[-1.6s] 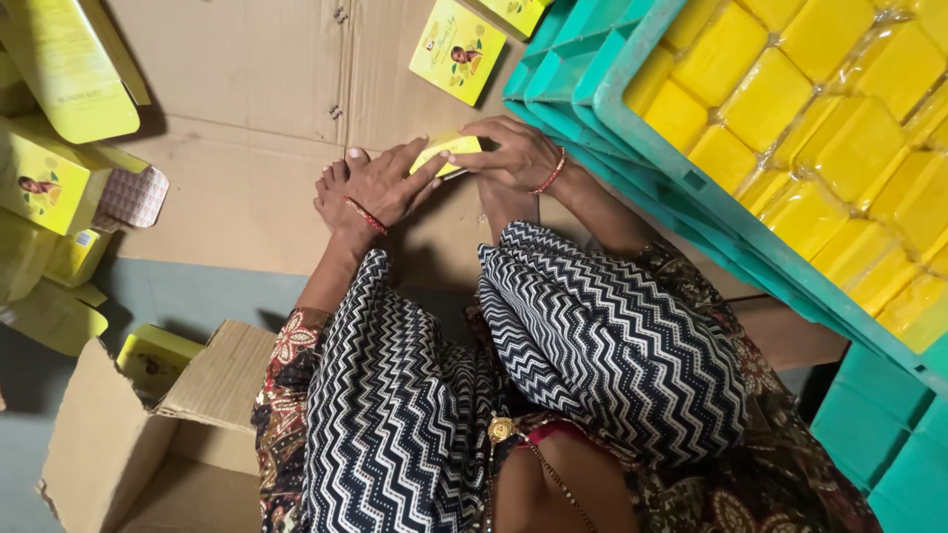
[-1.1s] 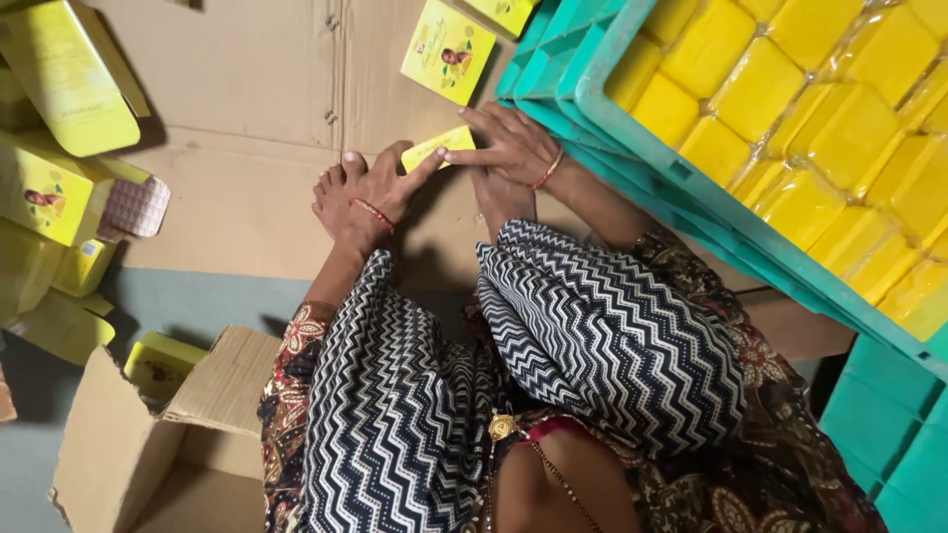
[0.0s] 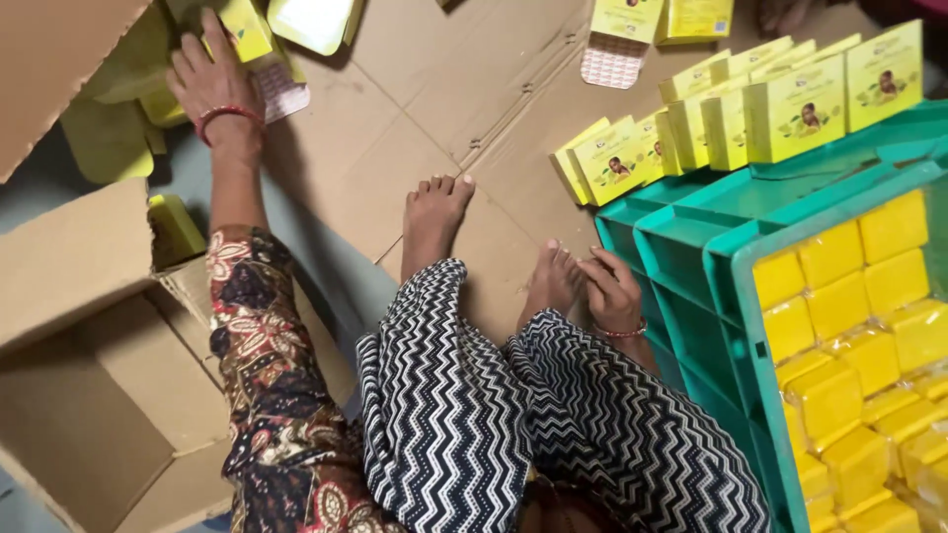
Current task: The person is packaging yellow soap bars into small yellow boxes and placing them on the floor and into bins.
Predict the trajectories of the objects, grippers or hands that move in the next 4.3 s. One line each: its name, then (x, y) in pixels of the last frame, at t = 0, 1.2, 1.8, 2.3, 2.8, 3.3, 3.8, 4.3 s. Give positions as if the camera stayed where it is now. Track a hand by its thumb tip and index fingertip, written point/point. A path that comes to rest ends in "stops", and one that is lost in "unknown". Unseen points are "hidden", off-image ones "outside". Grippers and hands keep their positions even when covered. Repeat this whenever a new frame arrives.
small yellow soap box: hidden (464, 119) (470, 108) (467, 101) (504, 124) (513, 163) (518, 188) (543, 178)
wrapped yellow soap bar: hidden hidden outside outside outside (600, 164) (593, 189) (606, 170)
left hand: (253, 79)/(202, 11) (475, 164)/(450, 94) (473, 157)/(458, 75) (475, 151)/(455, 74) (492, 175)/(503, 87) (490, 212)/(524, 134) (504, 230)/(537, 154) (528, 227)/(564, 156)
right hand: (593, 271)/(584, 259) (848, 460)/(896, 464) outside outside outside (615, 176)/(660, 121) (616, 186)/(627, 139) (611, 182)/(654, 130)

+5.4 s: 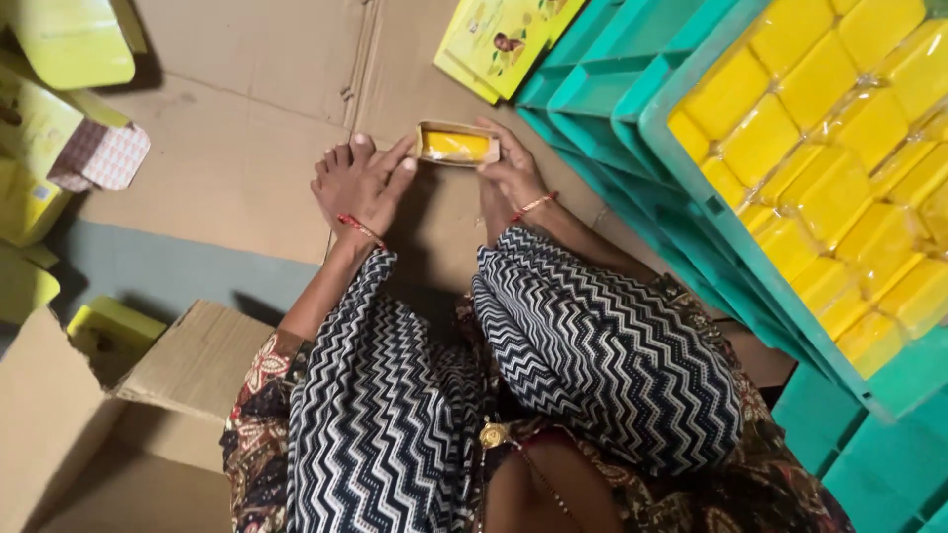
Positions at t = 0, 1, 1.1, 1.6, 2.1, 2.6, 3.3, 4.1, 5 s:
small yellow soap box: (455, 145) (448, 173) (448, 173) (452, 179) (452, 178) (448, 176) (450, 166) (426, 122) outside
wrapped yellow soap bar: (455, 145) (439, 179) (439, 179) hidden hidden hidden hidden hidden hidden
left hand: (412, 169)/(406, 142) (426, 182)/(423, 150) (424, 182)/(424, 151) (402, 197)/(435, 174) (442, 207)/(435, 160) (436, 192)/(441, 160) (406, 177)/(452, 162) (399, 128)/(389, 97) (303, 185)/(305, 196)
right hand: (483, 174)/(482, 125) (453, 187)/(446, 146) (453, 187)/(445, 151) (477, 196)/(456, 189) (456, 211)/(454, 175) (459, 193)/(445, 172) (479, 179)/(447, 175) (476, 192)/(447, 164) (499, 223)/(483, 207)

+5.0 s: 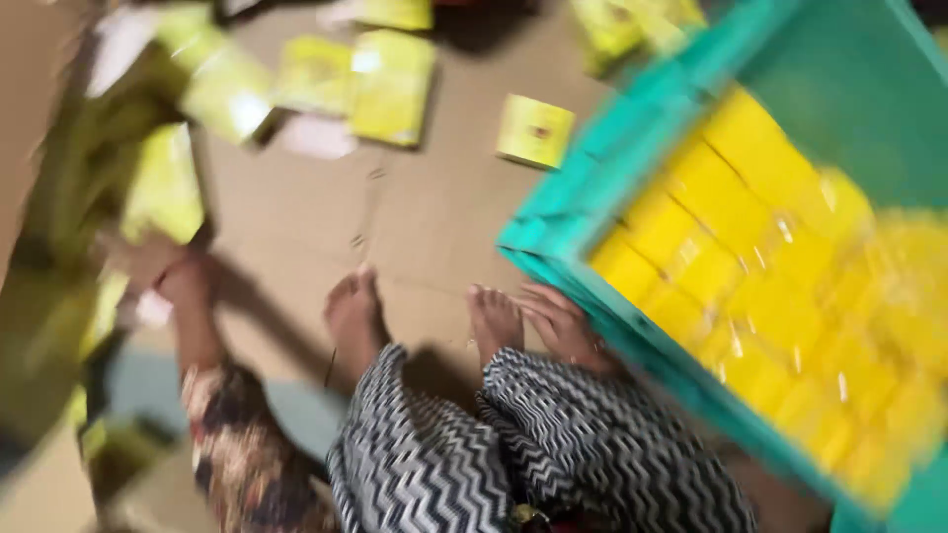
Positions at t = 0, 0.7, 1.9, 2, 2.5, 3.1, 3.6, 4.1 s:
small yellow soap box: hidden (319, 294) (399, 248) (400, 251) (425, 290) (440, 295) (458, 265) (481, 276)
wrapped yellow soap bar: hidden hidden (805, 229) (714, 232) (493, 291) (472, 277) (465, 255) (482, 282)
left hand: (366, 268)/(362, 279) (369, 251)/(349, 223) (399, 298)/(372, 240) (402, 306)/(381, 245) (407, 332)/(426, 278) (433, 340)/(447, 276) (461, 309)/(423, 245) (454, 283)/(450, 260)
right hand: (527, 312)/(516, 297) (520, 291)/(519, 275) (487, 298)/(488, 281) (501, 292)/(501, 274) (505, 276)/(511, 250) (485, 270)/(493, 249) (471, 302)/(484, 250) (507, 293)/(497, 248)

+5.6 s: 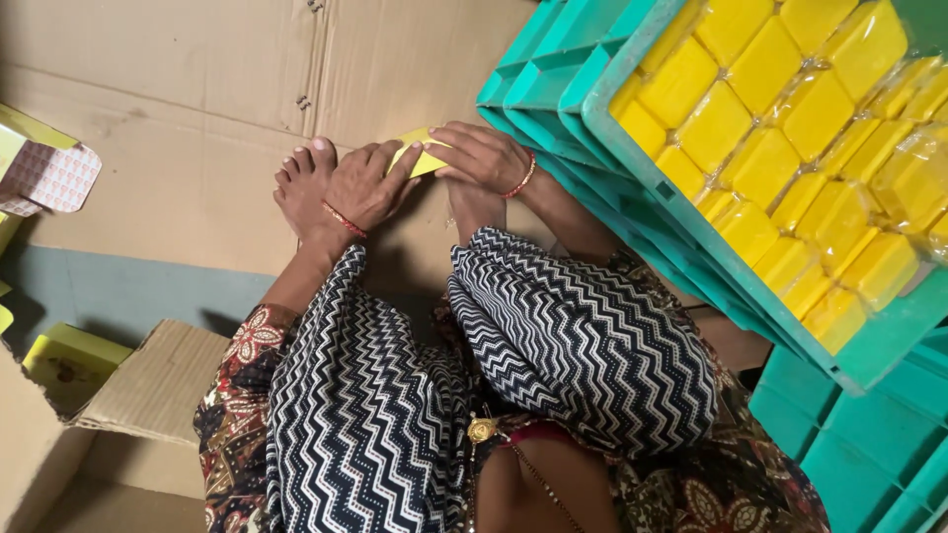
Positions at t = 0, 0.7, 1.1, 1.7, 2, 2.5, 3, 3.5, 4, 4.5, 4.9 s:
small yellow soap box: (419, 154) (418, 154) (417, 155) outside outside stops
small yellow soap box: outside outside outside outside outside (211, 22) (411, 105) (409, 64) (392, 60) (294, 49) (327, 118)
left hand: (416, 181)/(417, 144) (387, 181)/(431, 169) (384, 181)/(423, 163) (369, 0)/outside outside (276, 109)/(224, 61) (347, 138)/(330, 106) (390, 98)/(391, 43) (410, 92)/(410, 48) (345, 108)/(301, 33) (358, 183)/(332, 115)
right hand: (442, 175)/(429, 142) (452, 158)/(418, 155) (451, 160)/(418, 157) (463, 190)/(444, 163) (460, 210)/(437, 196) (453, 274)/(426, 263) (833, 75)/(826, 16) outside outside outside outside

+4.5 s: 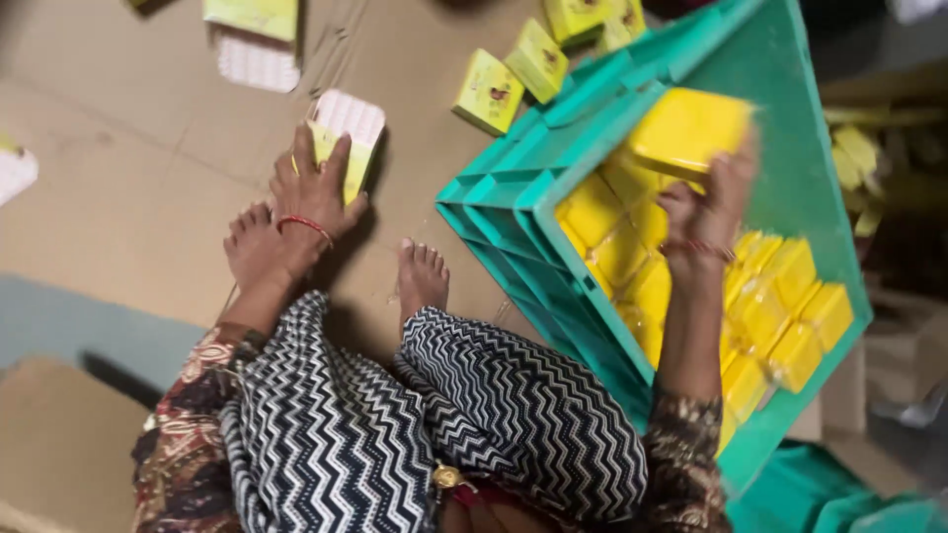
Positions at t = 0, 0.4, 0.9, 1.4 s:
small yellow soap box: (339, 151) (354, 205) (360, 234) (371, 238)
wrapped yellow soap bar: (690, 133) (674, 121) (418, 198) (391, 229)
left hand: (365, 202)/(350, 142) (363, 262)/(364, 204) (353, 280)/(378, 238) (358, 282)/(381, 231)
right hand: (714, 163)/(737, 142) (686, 182)/(755, 156) (453, 195)/(446, 177) (412, 251)/(405, 225)

